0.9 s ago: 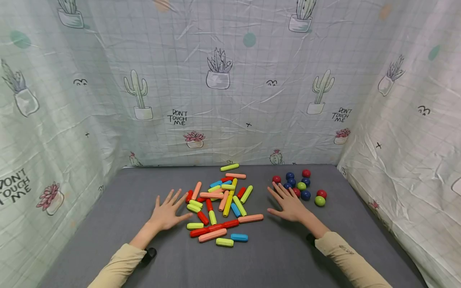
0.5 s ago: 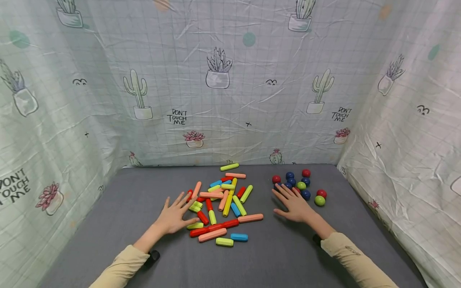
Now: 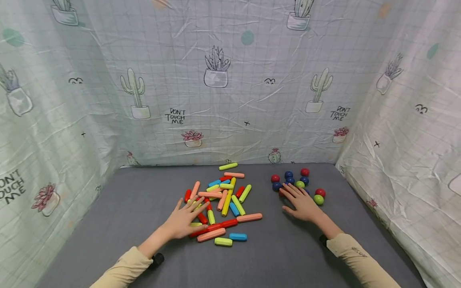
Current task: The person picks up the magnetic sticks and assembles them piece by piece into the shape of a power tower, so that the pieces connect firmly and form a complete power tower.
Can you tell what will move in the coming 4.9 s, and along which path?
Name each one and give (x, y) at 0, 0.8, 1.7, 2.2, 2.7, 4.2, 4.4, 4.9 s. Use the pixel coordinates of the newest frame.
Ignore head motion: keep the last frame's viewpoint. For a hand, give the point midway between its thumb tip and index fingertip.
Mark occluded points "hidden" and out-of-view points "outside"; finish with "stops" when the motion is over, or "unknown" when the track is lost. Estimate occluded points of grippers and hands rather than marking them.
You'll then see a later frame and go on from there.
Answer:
short lime-green magnetic stick: (223, 242) (223, 242) (228, 243) (227, 241) (227, 230) (241, 210) (242, 208) (244, 204)
red magnetic ball: hidden (282, 193) hidden hidden hidden (253, 200) stops
left hand: (207, 215) (224, 241) (226, 246) (225, 241) (223, 232) (239, 205) stops
right hand: (281, 200) (280, 193) (278, 194) (278, 195) (279, 195) (249, 202) stops

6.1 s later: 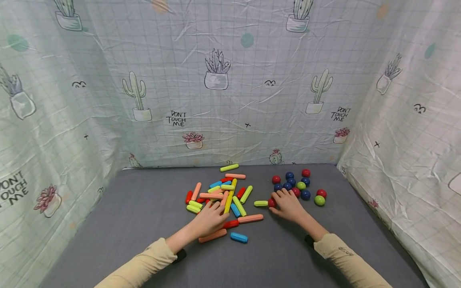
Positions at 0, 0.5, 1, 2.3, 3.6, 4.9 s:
short lime-green magnetic stick: (261, 203) (262, 205) (260, 206) (257, 209) (251, 215) hidden
red magnetic ball: (272, 202) (272, 209) (271, 206) (266, 200) (252, 201) (260, 200)
short light-blue magnetic stick: (239, 237) (239, 237) (239, 237) (240, 226) (242, 206) hidden
left hand: (225, 220) (223, 222) (228, 218) (234, 226) (245, 204) (240, 209)
right hand: (270, 205) (269, 210) (269, 208) (263, 202) (250, 204) (259, 203)

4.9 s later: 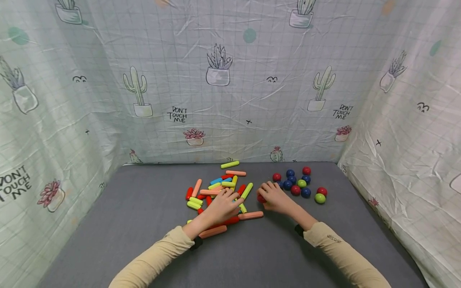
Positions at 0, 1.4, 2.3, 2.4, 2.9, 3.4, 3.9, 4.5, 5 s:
red magnetic ball: (261, 198) (257, 204) (254, 206) (254, 206) (253, 205) hidden hidden hidden (253, 206)
dark blue magnetic ball: (279, 185) (279, 185) (277, 187) (275, 189) (265, 189) (263, 191) stops
dark blue magnetic ball: (287, 185) hidden hidden hidden hidden hidden (285, 184) (286, 185) (276, 197)
left hand: (241, 205) (255, 205) stops
right hand: (260, 200) (276, 182) (274, 188) (272, 189) (263, 190) (269, 187) (282, 184) (285, 185) (273, 199)

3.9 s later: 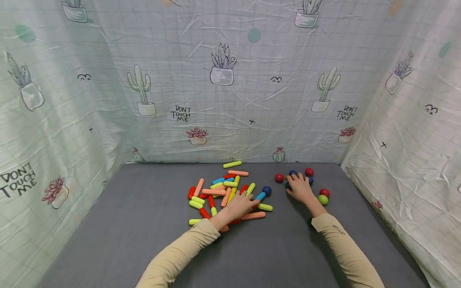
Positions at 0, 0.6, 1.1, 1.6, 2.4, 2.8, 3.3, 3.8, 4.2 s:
dark blue magnetic ball: (288, 185) (289, 185) (278, 197) (278, 205) (276, 211) stops
right hand: (285, 185) (288, 186) (276, 199) (274, 208) (268, 195) (251, 186) (242, 189) (243, 190) (246, 187)

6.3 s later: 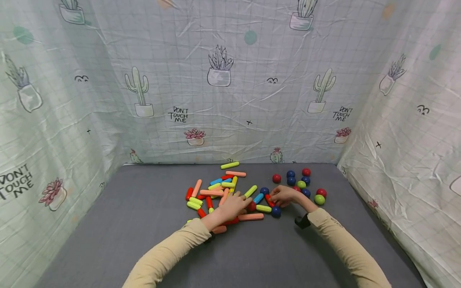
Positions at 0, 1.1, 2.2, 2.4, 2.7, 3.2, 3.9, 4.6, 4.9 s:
short light-blue magnetic stick: hidden (234, 212) (246, 196) (252, 189) (258, 182) (265, 180) (266, 184) stops
left hand: (248, 207) (233, 210) (246, 199) (251, 191) (258, 185) (265, 182) (256, 183) (232, 217) (231, 226)
right hand: (268, 199) (273, 202) (272, 202) (271, 203) (272, 204) (275, 206) stops

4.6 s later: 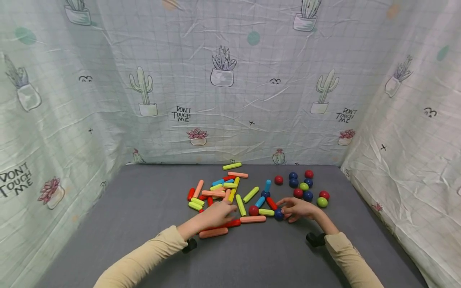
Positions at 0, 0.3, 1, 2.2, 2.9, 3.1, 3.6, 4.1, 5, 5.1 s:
short red magnetic stick: (233, 223) (236, 223) hidden (255, 200) (278, 202) stops
long salmon-pink magnetic stick: (214, 233) (213, 237) (212, 245) stops
left hand: (234, 217) (233, 227) (233, 223) (255, 202) (280, 203) (280, 203) (260, 194) (230, 179) (231, 184) (231, 184)

